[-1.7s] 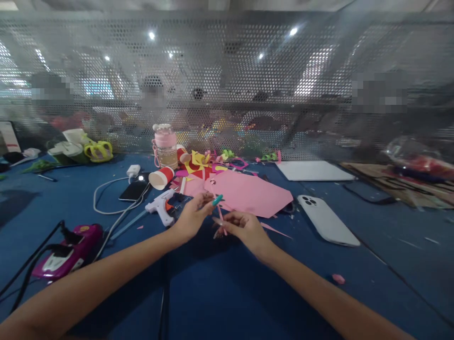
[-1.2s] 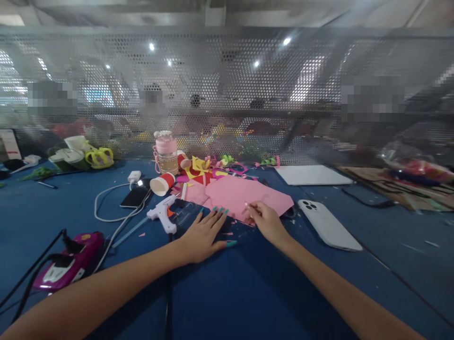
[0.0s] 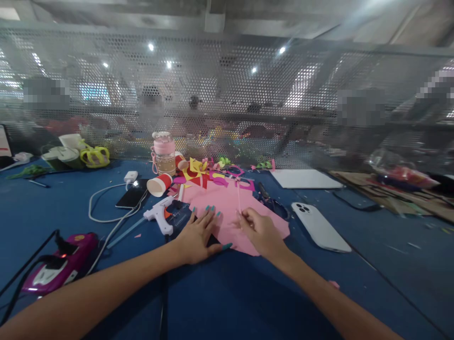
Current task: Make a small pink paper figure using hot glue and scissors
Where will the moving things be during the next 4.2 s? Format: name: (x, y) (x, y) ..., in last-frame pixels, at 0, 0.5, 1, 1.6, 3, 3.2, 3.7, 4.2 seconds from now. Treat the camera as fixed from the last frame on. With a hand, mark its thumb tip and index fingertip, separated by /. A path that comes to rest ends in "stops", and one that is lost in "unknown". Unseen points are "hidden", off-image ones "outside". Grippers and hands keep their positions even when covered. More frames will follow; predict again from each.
thin pink paper stick with curled tip: (239, 198) (255, 200) (256, 203) (273, 156) hidden (247, 192) stops
octagonal pink paper sheet: (245, 219) (254, 229) (259, 233) (243, 184) (243, 190) stops
irregularly cut pink paper sheet: (196, 196) (196, 196) (196, 196) (196, 196) (224, 203) (218, 212) (219, 229) (217, 231)
left hand: (226, 249)/(221, 217) (228, 253)/(228, 225) (227, 249)/(228, 222) (221, 236)/(215, 207) (204, 187)/(207, 184) (209, 195)/(206, 184) (216, 207)/(211, 200) (210, 203)/(206, 204)
right hand: (237, 214)/(242, 224) (257, 208)/(265, 216) (253, 209)/(264, 219) (264, 166)/(258, 169) (229, 206)/(234, 205) (216, 219)/(230, 218) (219, 235)/(217, 232) (217, 235)/(222, 237)

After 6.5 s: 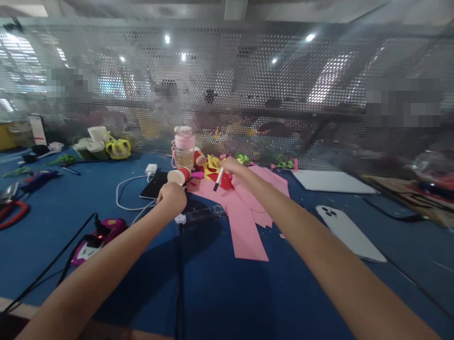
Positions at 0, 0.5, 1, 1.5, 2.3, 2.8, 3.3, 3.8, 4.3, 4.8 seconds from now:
irregularly cut pink paper sheet: (240, 217) (240, 217) (243, 221) (254, 206) (264, 208) (241, 204) (233, 185) stops
white marker with black cap: hidden (264, 228) (266, 247) (287, 227) (293, 224) (268, 214) (260, 207) (253, 201) (245, 193) (245, 193)
long pink paper strip: hidden hidden hidden hidden (217, 190) (227, 180) (222, 177) (242, 196) (254, 239) (256, 234)
clear plastic ruler: (201, 213) (218, 211) (220, 211) (231, 212) (207, 215) stops
left hand: (179, 197)/(176, 193) (211, 216)/(203, 201) (210, 215)/(205, 201) (224, 218)/(221, 196) (225, 206)/(221, 191) (226, 169)/(222, 175) (229, 172)/(223, 171) (250, 210)/(240, 210) (248, 207)/(243, 198) (244, 205)/(236, 200)

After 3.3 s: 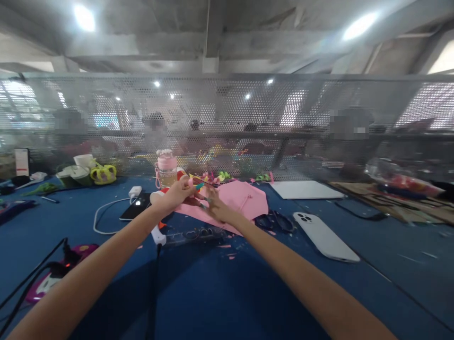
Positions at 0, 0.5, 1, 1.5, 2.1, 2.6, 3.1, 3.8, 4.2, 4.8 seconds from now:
white marker with black cap: (235, 219) (226, 212) (216, 205) stops
long pink paper strip: (199, 193) (218, 209) (233, 252) (235, 248) (234, 235) (225, 224) (221, 235) (221, 230) (223, 240) (223, 252)
left hand: (205, 188)/(200, 187) (226, 222)/(219, 224) (226, 221)/(222, 212) (223, 219)/(216, 215) (219, 212)/(211, 211) (222, 223)/(217, 214) (223, 218)/(231, 221) (222, 217)/(215, 209) (224, 218)/(216, 214) (230, 236)/(236, 233)

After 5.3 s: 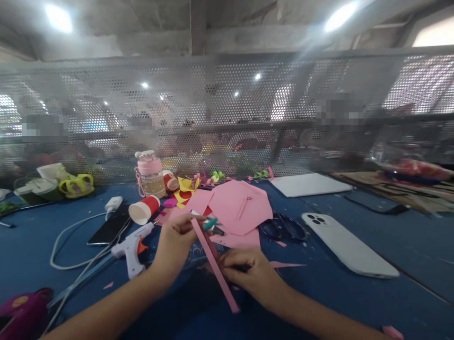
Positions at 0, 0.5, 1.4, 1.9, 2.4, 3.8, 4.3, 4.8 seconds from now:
long pink paper strip: (215, 266) (218, 264) (218, 252) (230, 313) (222, 311) (216, 246) (233, 249) (252, 326)
left hand: (211, 227)/(209, 220) (211, 224)/(209, 217) (207, 219)/(206, 216) (237, 274)/(250, 272) (226, 268)/(238, 269) (213, 227)/(210, 233) (225, 248)/(232, 251) (226, 281)/(243, 278)
right hand: (218, 271)/(217, 282) (216, 267)/(212, 265) (221, 267)/(211, 260) (231, 252)/(229, 245) (230, 242)/(227, 242) (221, 269)/(219, 264) (239, 244)/(232, 248) (238, 240)/(234, 236)

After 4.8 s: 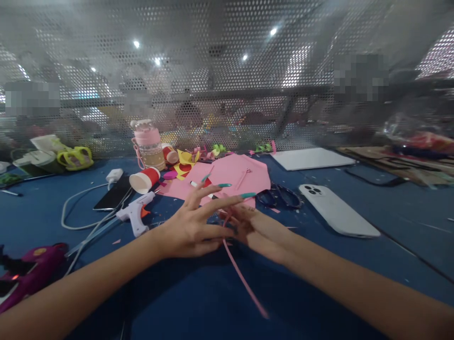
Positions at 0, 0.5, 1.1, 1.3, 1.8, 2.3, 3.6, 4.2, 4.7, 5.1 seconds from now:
long pink paper strip: (238, 269) (214, 225) (212, 204) (219, 194) (230, 213) (218, 205) (225, 211) (220, 218) (221, 213) (210, 207)
left hand: (219, 238)/(234, 235) (207, 221)/(221, 203) (214, 196)/(211, 203) (217, 206)/(217, 209) (216, 229)/(232, 220) (210, 191)/(215, 206) (228, 262)/(231, 209) (232, 235)/(222, 204) (222, 225)/(221, 202) (215, 217)/(217, 202)
right hand: (231, 203)/(228, 201) (236, 194)/(233, 192) (212, 233)/(209, 220) (227, 217)/(220, 210) (234, 198)/(229, 193) (218, 217)/(220, 213) (221, 216)/(223, 210) (223, 219)/(221, 218) (229, 208)/(217, 212) (235, 203)/(216, 209)

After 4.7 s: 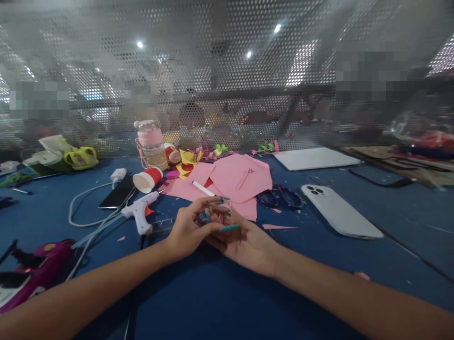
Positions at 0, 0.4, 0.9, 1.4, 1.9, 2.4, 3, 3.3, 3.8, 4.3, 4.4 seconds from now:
long pink paper strip: (222, 212) (212, 206) (219, 215) (225, 226) (227, 228) (227, 229) (229, 229) (228, 230) (225, 229) (223, 232) (223, 232)
left hand: (223, 224)/(222, 201) (216, 216)/(218, 201) (223, 224)/(223, 206) (225, 231)/(235, 226) (213, 226)/(232, 226) (226, 234)/(238, 220) (219, 227)/(237, 222) (231, 235)/(234, 226) (234, 241)/(236, 226) (239, 255)/(236, 230) (239, 257)/(236, 224)
right hand: (230, 207)/(218, 211) (236, 202)/(218, 208) (225, 207)/(217, 214) (230, 222)/(226, 228) (226, 211)/(226, 223) (230, 222)/(230, 231) (229, 212)/(231, 229) (229, 209)/(234, 233) (234, 219)/(225, 228) (230, 224)/(223, 232) (231, 223)/(224, 231)

